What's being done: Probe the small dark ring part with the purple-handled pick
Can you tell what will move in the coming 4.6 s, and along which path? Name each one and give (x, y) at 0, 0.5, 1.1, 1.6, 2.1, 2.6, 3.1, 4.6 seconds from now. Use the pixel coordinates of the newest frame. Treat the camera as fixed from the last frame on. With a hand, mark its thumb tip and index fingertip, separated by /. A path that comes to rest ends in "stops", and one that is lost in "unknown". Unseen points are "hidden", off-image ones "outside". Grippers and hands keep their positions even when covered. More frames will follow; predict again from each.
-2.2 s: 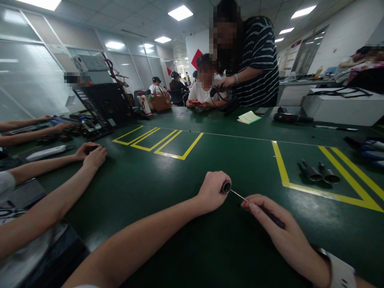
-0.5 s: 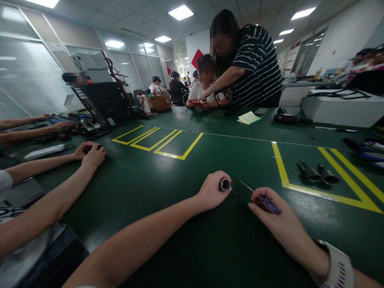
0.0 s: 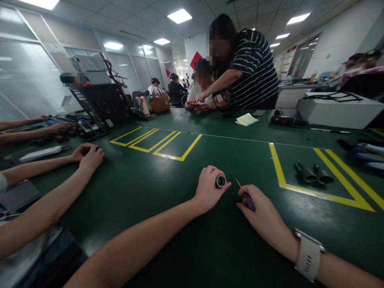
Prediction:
purple-handled pick: (246, 196) (249, 188) (263, 182) (237, 200) (302, 216) (349, 223) (338, 173) (274, 233)
dark metal cylindrical part with stem: (220, 182) (223, 187) (225, 185) (223, 187) (273, 202) (325, 212) (318, 208) (308, 206)
dark metal cylindrical part with stem: (306, 174) (306, 174) (306, 174) (306, 174) (306, 174) (306, 174) (306, 174) (255, 229)
left hand: (229, 185)/(224, 180) (231, 189)/(229, 181) (231, 190)/(229, 176) (224, 194)/(229, 185) (276, 211)/(276, 196) (335, 224)/(329, 208) (325, 226)/(315, 201) (247, 238)/(257, 235)
right hand: (241, 203)/(238, 197) (237, 191)/(239, 188) (251, 182)/(246, 179) (239, 204)/(228, 206) (305, 221)/(281, 211) (345, 227)/(327, 216) (325, 179)/(322, 172) (266, 238)/(255, 240)

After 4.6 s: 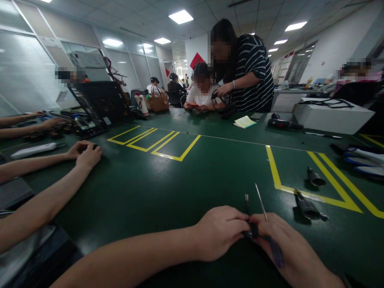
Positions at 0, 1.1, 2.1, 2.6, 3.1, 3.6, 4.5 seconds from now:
purple-handled pick: (270, 232) (292, 223) (287, 224) (280, 247) (274, 252) (301, 240) (285, 246)
dark metal cylindrical part with stem: (252, 228) (234, 196) (229, 197) (235, 205) (234, 208) (231, 207) (233, 204)
left hand: (244, 236)/(254, 234) (233, 206)/(230, 193) (228, 201)/(230, 187) (238, 212)/(238, 194) (236, 213)/(237, 200) (233, 207)/(233, 198) (233, 209)/(235, 194)
right hand: (262, 237)/(251, 238) (300, 216)/(275, 215) (280, 200)/(278, 226) (267, 244)/(261, 243) (261, 248)/(250, 250) (282, 218)/(286, 247) (265, 227)/(275, 256)

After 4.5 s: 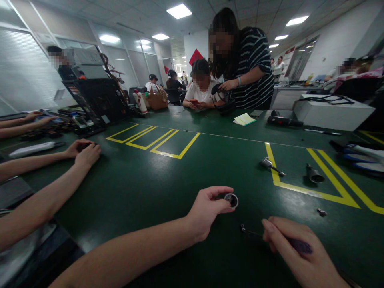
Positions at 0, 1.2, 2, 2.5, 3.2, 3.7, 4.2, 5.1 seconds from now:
purple-handled pick: (282, 241) (277, 242) (274, 253) (265, 251) (282, 232) (279, 231) (289, 237) (272, 253)
dark metal cylindrical part with stem: (231, 201) (231, 203) (232, 205) (233, 208) (231, 207) (233, 204) (235, 207) (235, 212)
left hand: (232, 205)/(234, 191) (233, 207)/(234, 192) (236, 209)/(236, 193) (236, 210)/(237, 200) (234, 207)/(236, 198) (234, 208)/(235, 194) (235, 208)/(236, 197) (235, 211)/(240, 204)
right hand: (263, 223)/(272, 251) (256, 225)/(261, 249) (269, 247)/(258, 255) (259, 252)/(248, 252) (263, 214)/(269, 239) (260, 213)/(265, 239) (279, 230)/(270, 240) (268, 249)/(256, 252)

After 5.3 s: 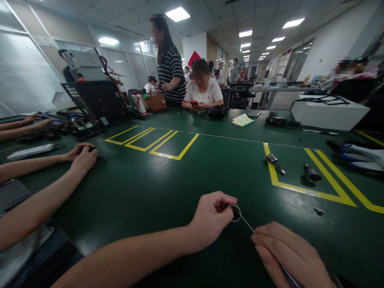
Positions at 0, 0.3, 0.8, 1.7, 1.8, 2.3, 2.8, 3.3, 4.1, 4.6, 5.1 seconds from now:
purple-handled pick: (268, 250) (278, 241) (268, 220) (257, 196) (257, 198) (259, 193) (257, 189) (257, 191) (257, 191) (259, 195) (260, 194)
dark metal cylindrical part with stem: (234, 213) (228, 196) (221, 176) (227, 179) stops
left hand: (233, 211)/(238, 204) (233, 209)/(234, 189) (232, 186)/(225, 175) (238, 182)/(230, 182) stops
right hand: (261, 246)/(250, 249) (276, 243)/(262, 240) unknown

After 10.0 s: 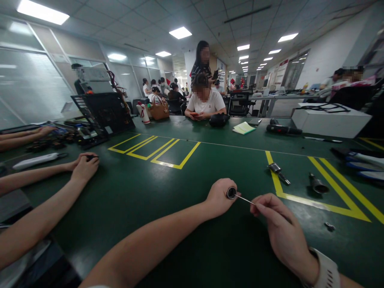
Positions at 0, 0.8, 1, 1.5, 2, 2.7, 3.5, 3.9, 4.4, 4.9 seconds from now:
right hand: (257, 202)/(256, 208) (256, 204)/(254, 210) (254, 204)/(254, 210) (255, 204)/(255, 210) (257, 201)/(257, 206) (257, 199)/(256, 205) (256, 201)/(256, 206) (252, 204)/(252, 207) (251, 206)/(250, 214) (254, 203)/(251, 209)

